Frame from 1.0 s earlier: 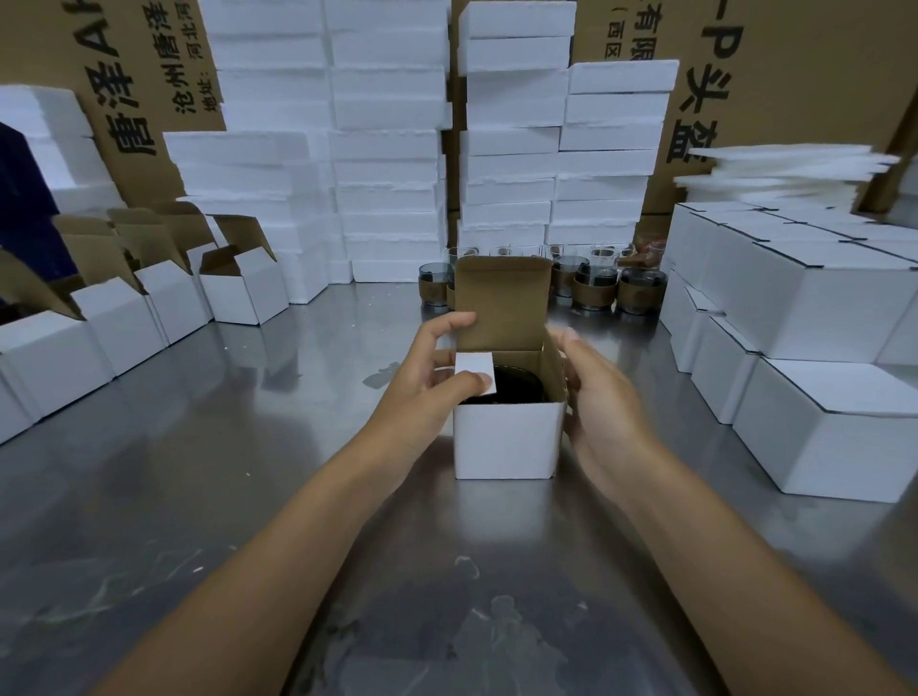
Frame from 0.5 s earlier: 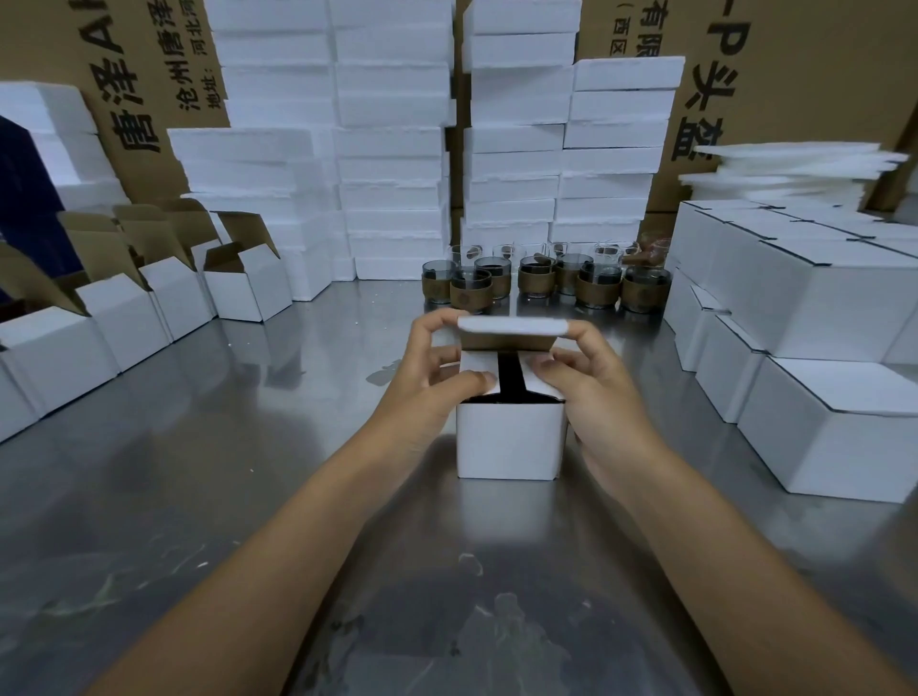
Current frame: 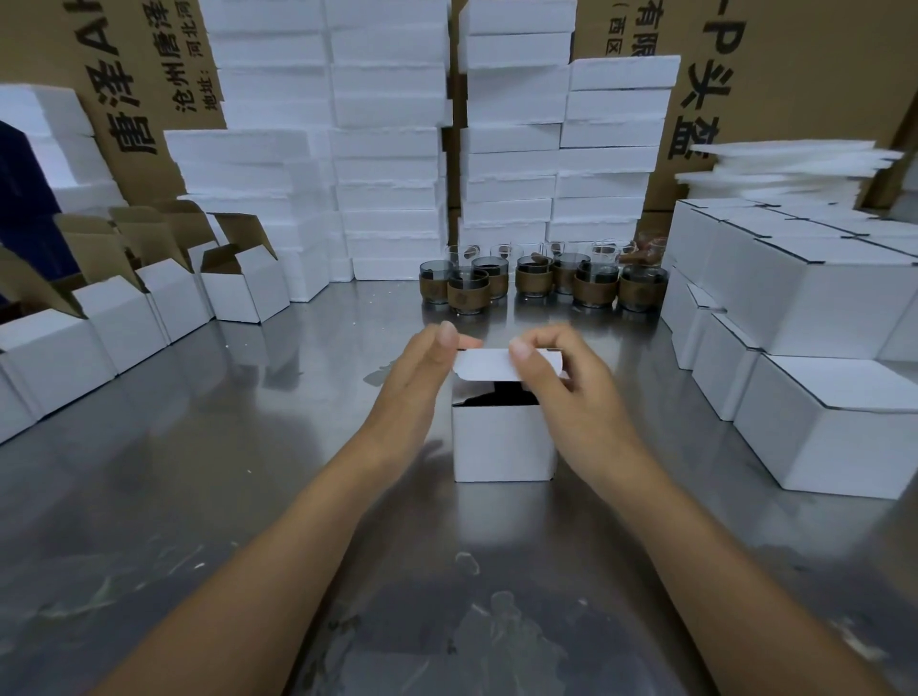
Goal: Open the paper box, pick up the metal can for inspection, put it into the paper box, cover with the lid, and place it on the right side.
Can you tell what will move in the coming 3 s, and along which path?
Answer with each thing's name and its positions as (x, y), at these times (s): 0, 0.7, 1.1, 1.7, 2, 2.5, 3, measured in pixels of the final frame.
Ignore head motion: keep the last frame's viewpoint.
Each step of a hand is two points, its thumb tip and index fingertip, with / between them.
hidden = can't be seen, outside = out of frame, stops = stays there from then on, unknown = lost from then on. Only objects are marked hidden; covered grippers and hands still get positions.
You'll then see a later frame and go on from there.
small white paper box: (505, 416) (501, 412) (503, 411) (504, 404) (504, 403) (786, 309) outside
left hand: (449, 318)/(489, 349) (473, 355)/(476, 341) (477, 378)/(479, 335) (481, 379)/(468, 337) (482, 365)/(473, 343) (446, 355)/(471, 355) (454, 375)/(469, 371)
right hand: (505, 336)/(507, 356) (505, 362)/(514, 357) (536, 356)/(512, 360) (525, 356)/(523, 355) (455, 425)/(526, 340) (733, 328)/(851, 226) (833, 326)/outside

